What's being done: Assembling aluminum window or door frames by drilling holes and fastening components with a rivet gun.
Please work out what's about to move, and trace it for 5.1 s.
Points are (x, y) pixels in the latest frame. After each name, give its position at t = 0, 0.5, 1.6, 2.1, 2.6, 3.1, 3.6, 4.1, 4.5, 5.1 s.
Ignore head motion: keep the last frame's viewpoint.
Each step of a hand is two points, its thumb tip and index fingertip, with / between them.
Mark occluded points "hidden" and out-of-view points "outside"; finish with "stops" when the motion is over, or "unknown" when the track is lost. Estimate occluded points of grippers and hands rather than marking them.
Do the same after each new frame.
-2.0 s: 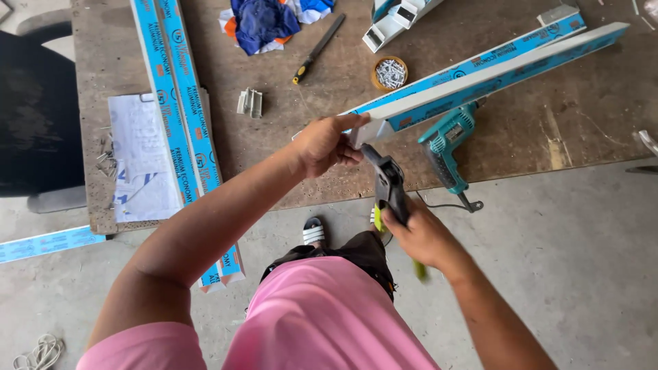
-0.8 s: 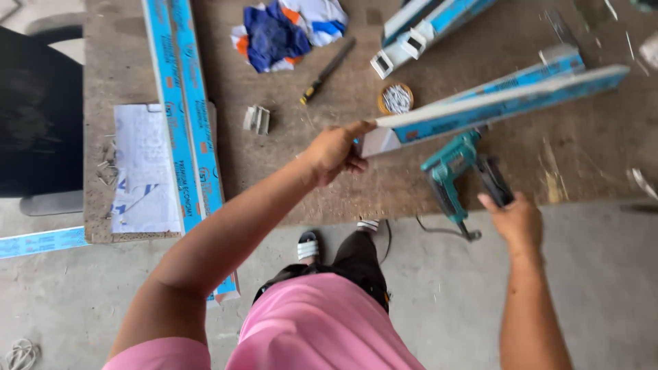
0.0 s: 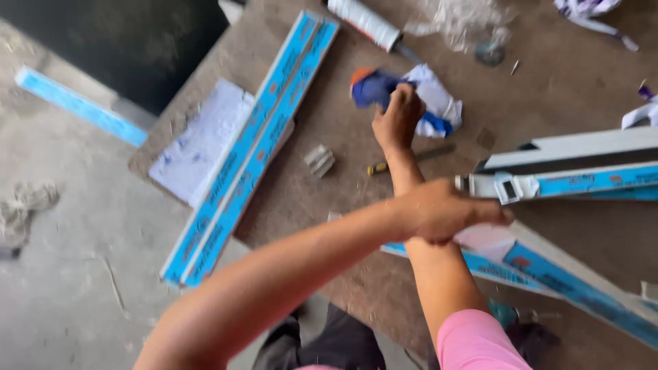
teal electric drill: (503, 313) (503, 313) (503, 313) (503, 313) (503, 313) (503, 313) (503, 313) (503, 313) (503, 313) (475, 331)
aluminum profile with partly peeled blue film: (571, 283) (559, 311) (529, 297) (529, 297) (529, 297) (529, 297) (529, 297) (529, 297) (529, 297) (516, 290)
dark blue and orange cloth: (378, 89) (388, 269) outside (442, 146) (377, 132) stops
left hand: (513, 216)/(472, 232) (513, 317)/(463, 298) (413, 239)/(418, 233) (463, 217)/(455, 216) (466, 216)/(469, 213) (434, 363)/(437, 354) outside outside outside (393, 261)/(404, 253)
right hand: (379, 106)/(394, 92) (359, 257)/(376, 254) outside (503, 237)/(548, 210) outside outside/(405, 368) outside outside outside (417, 336)/(493, 339)

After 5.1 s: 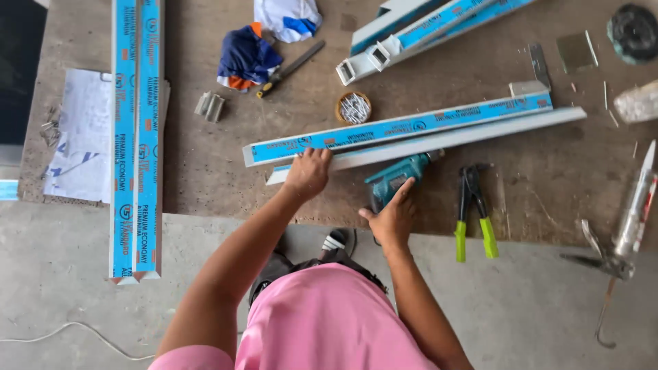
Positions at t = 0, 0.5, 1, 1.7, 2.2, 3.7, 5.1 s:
teal electric drill: (396, 180) (427, 217) (309, 167) (412, 185) (412, 189) (412, 189) (287, 166)
aluminum profile with partly peeled blue film: (430, 144) (421, 154) (423, 152) (415, 152) (417, 152) (428, 152) (462, 144)
left hand: (320, 168)/(326, 158) (343, 180)/(339, 156) (335, 182)/(337, 159) (279, 178)/(275, 184) (277, 180)/(277, 184) (340, 146)/(338, 150) (350, 193)/(360, 186)
right hand: (362, 214)/(414, 180) (421, 256)/(423, 227) (332, 198)/(321, 154) (376, 205)/(409, 185) (338, 178)/(352, 162) (345, 194)/(352, 166) (303, 186)/(291, 149)

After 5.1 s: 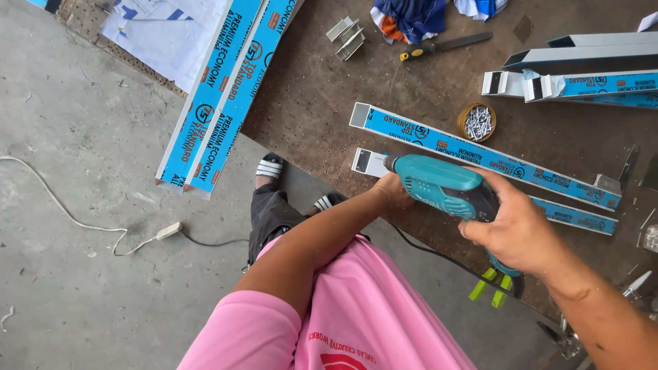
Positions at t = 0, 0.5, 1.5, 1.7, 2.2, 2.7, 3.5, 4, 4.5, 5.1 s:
teal electric drill: (444, 188) (435, 182) (428, 198) (429, 201) (428, 205) (426, 208) (440, 204) (436, 200) (424, 217) (423, 221)
aluminum profile with partly peeled blue film: (526, 205) (584, 219) (489, 192) (485, 189) (470, 186) (575, 223) (579, 223) (571, 217) (483, 196) (488, 197)
left hand: (410, 197)/(420, 193) (411, 201)/(420, 198) (424, 188)/(435, 183) (424, 188)/(435, 183) (420, 194)/(432, 189) (416, 197)/(428, 191) (422, 196)/(431, 185) (431, 199)/(442, 175) (440, 191)/(450, 173) (435, 189)/(447, 175)
right hand: (463, 225)/(457, 172) (473, 219)/(450, 164) (482, 229)/(430, 172) (485, 236)/(430, 174) (489, 235)/(431, 182) (488, 232)/(425, 184) (479, 244)/(455, 184) (471, 239)/(450, 180) (463, 263)/(440, 195) (479, 257)/(429, 201)

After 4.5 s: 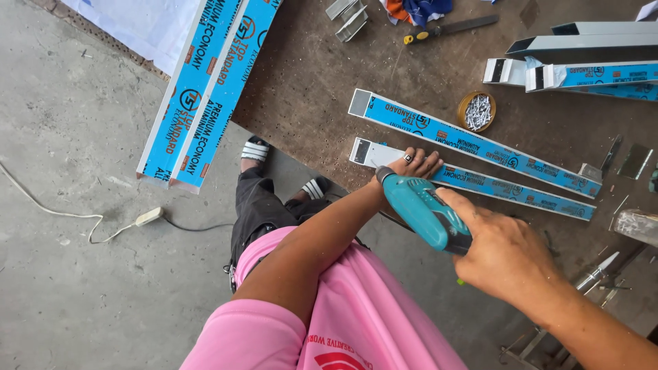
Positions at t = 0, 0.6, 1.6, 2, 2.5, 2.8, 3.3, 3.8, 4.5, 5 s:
teal electric drill: (424, 212) (423, 216) (505, 195) (475, 146) (472, 151) (476, 152) (470, 152) (467, 150) (461, 149) (457, 148)
aluminum profile with partly peeled blue film: (473, 182) (478, 184) (478, 184) (501, 190) (501, 190) (501, 190) (501, 190) (501, 190) (496, 186) (495, 186)
small aluminum corner bracket: (347, 18) (347, 18) (347, 18) (347, 18) (347, 18) (346, 10) (372, 47) (364, 96) (357, 145) (353, 145)
left hand: (431, 177)/(442, 160) (427, 175)/(440, 161) (420, 174)/(426, 167) (409, 202)/(427, 197) (427, 198)/(416, 181) (352, 38)/(353, 34) (384, 48)/(371, 54) (355, 150)/(351, 150) (375, 163)/(358, 145) (370, 160)/(357, 140)
right hand: (464, 260)/(441, 189) (480, 254)/(430, 195) (552, 235)/(520, 171) (476, 184)/(464, 162) (476, 185)/(457, 170) (483, 183)/(461, 166) (481, 181)/(457, 171) (476, 182)/(456, 165) (471, 182)/(450, 163) (468, 182)/(446, 163)

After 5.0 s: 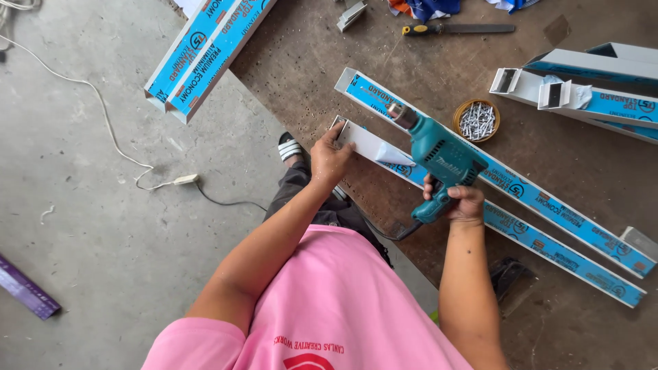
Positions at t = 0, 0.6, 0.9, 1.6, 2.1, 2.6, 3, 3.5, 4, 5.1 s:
teal electric drill: (445, 156) (441, 157) (441, 156) (440, 157) (441, 156) (435, 149) (399, 140) (393, 136) (385, 133) (367, 133)
aluminum profile with partly peeled blue film: (490, 216) (489, 216) (488, 215) (489, 215) (488, 216) (457, 196) (448, 194) (450, 192) (452, 194) (456, 201)
right hand: (451, 195)/(432, 171) (450, 197)/(431, 174) (450, 198)/(432, 175) (450, 197)/(430, 171) (451, 197)/(430, 174) (453, 194)/(454, 139) (430, 174)/(421, 124) (422, 169)/(410, 122) (416, 165)/(402, 119) (396, 166)/(384, 116)

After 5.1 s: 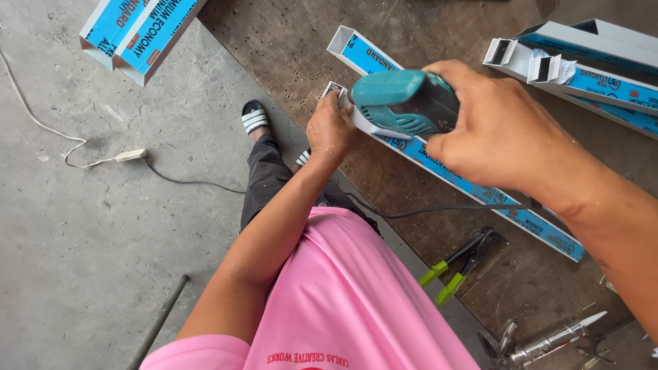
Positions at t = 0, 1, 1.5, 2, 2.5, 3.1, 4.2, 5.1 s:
teal electric drill: (403, 103) (384, 117) (448, 109) (546, 188) (514, 214) (388, 205) (378, 191) (386, 188)
aluminum profile with partly peeled blue film: (450, 176) (331, 95) (440, 168) (447, 169) (447, 151) stops
small aluminum corner bracket: (334, 94) (332, 93) (331, 93) (330, 93) (336, 66) (334, 143) (338, 145) (339, 147)
left hand: (348, 109)/(341, 94) (357, 121)/(341, 91) (344, 110)/(336, 93) (339, 105)/(333, 94) (327, 57)/(331, 53) (334, 147)/(338, 139) (331, 145)/(339, 140) (324, 151)/(338, 143)
right hand: (442, 141)/(419, 84) (428, 155)/(408, 100) (489, 162)/(479, 85) (537, 224)/(529, 212) (502, 252)/(506, 227) (391, 251)/(415, 204) (382, 236)/(405, 188) (398, 230)/(406, 180)

